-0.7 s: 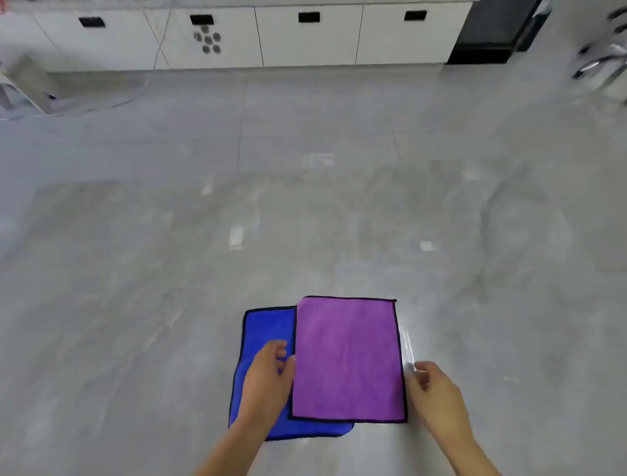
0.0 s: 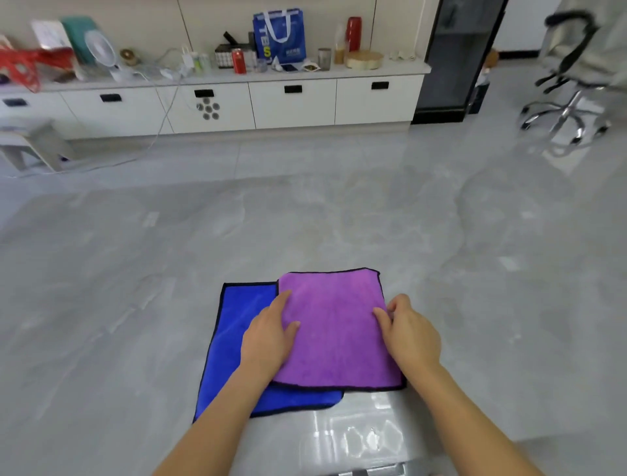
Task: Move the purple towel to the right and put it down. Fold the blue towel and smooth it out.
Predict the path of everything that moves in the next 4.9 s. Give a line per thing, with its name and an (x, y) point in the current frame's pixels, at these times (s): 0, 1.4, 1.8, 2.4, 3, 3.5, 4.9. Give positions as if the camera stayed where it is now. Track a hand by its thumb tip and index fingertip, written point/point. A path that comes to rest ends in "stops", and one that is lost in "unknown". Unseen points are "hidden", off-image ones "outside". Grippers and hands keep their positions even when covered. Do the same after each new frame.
purple towel: (335, 330) (502, 248) (518, 243) (518, 243) (518, 243) hidden hidden
blue towel: (245, 348) (245, 348) (245, 348) (245, 348) (274, 346) (92, 334) (28, 298)
left hand: (298, 318)/(285, 287) (472, 255)/(460, 235) (451, 270)/(433, 241) (379, 283)/(357, 253) (231, 319)/(218, 290) (57, 321)/(39, 308) outside
right hand: (377, 304)/(393, 311) (555, 251)/(539, 248) (498, 261)/(506, 243) (442, 266)/(459, 239) (312, 309)/(325, 292) (127, 312)/(143, 282) (32, 346)/(56, 350)

